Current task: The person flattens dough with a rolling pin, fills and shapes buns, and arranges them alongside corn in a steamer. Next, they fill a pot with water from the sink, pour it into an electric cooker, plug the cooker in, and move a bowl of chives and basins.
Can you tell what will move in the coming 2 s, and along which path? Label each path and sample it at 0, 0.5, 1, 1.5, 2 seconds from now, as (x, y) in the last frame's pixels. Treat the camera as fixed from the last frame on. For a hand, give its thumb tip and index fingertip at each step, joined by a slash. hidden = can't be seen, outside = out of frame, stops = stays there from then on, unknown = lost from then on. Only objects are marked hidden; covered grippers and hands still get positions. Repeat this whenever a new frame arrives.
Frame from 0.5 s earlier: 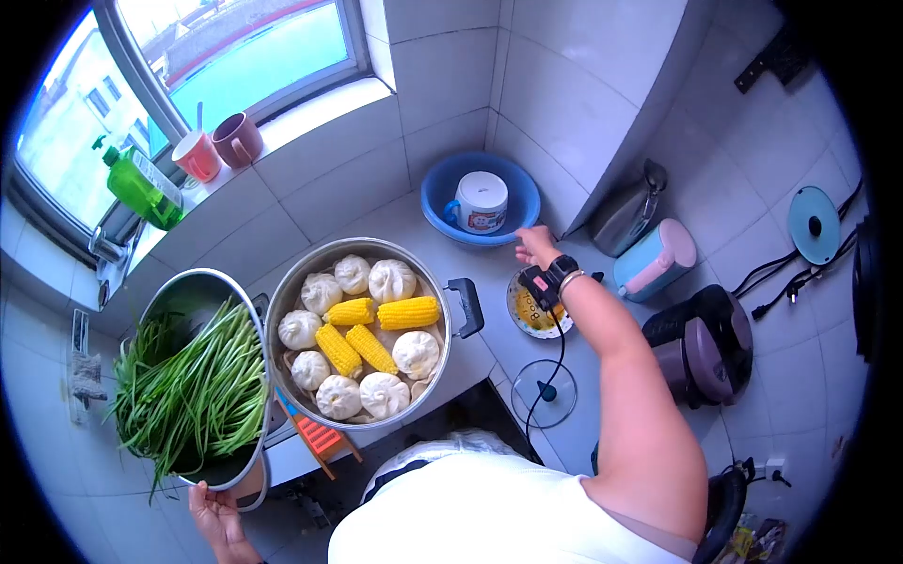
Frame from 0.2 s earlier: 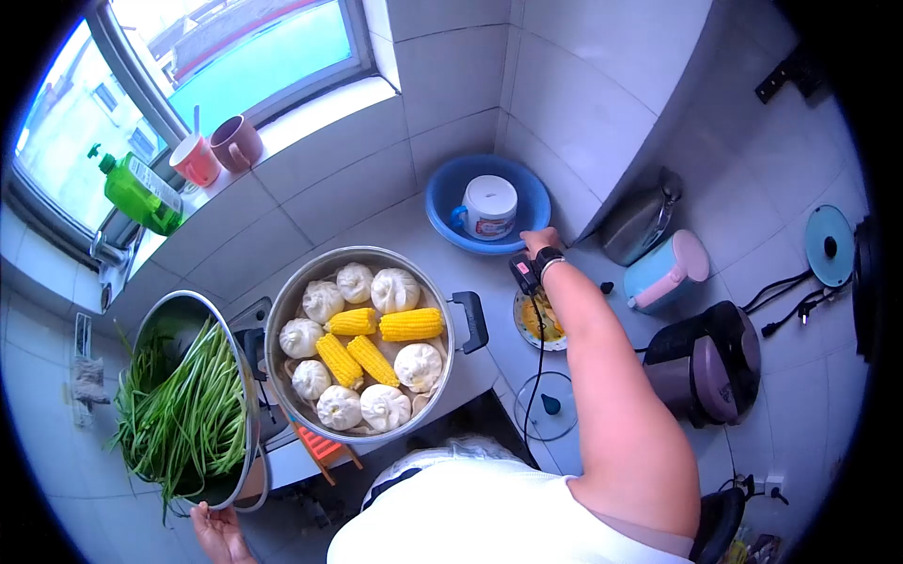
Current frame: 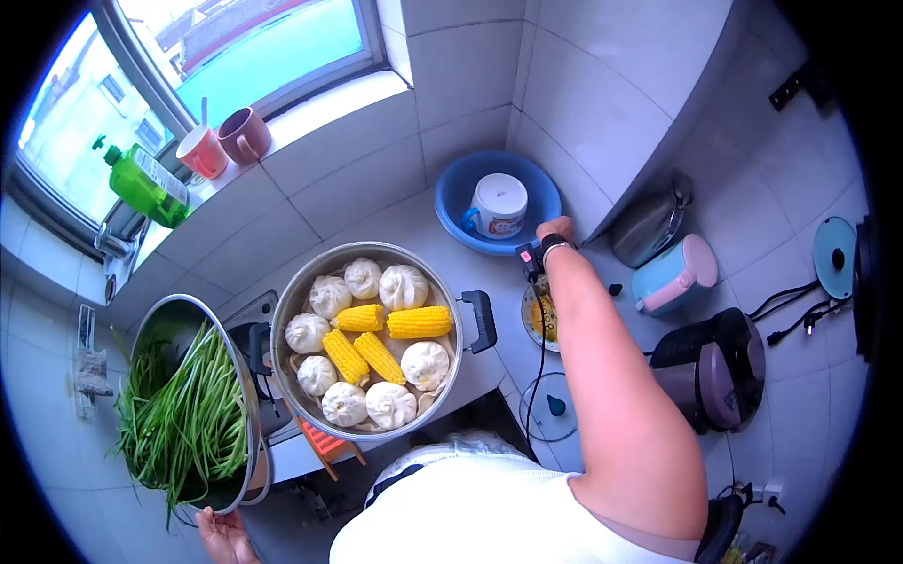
steel bowl of chives: (189, 406) (191, 418) (202, 390) (291, 275) (498, 196)
blue plastic colander basin: (497, 203) (496, 204) (498, 196) (566, 218) (648, 368)
white mug with blue handle: (499, 204) (497, 207) (497, 192) (568, 211) (655, 381)
left hand: (194, 508)/(202, 505) (201, 516)/(209, 513) (199, 493)/(202, 494) (221, 356)/(225, 350) (446, 231)/(437, 227)
right hand: (551, 227)/(557, 226) (544, 224)/(554, 222) (538, 219)/(540, 222) (632, 277)/(633, 273) (683, 441)/(689, 423)

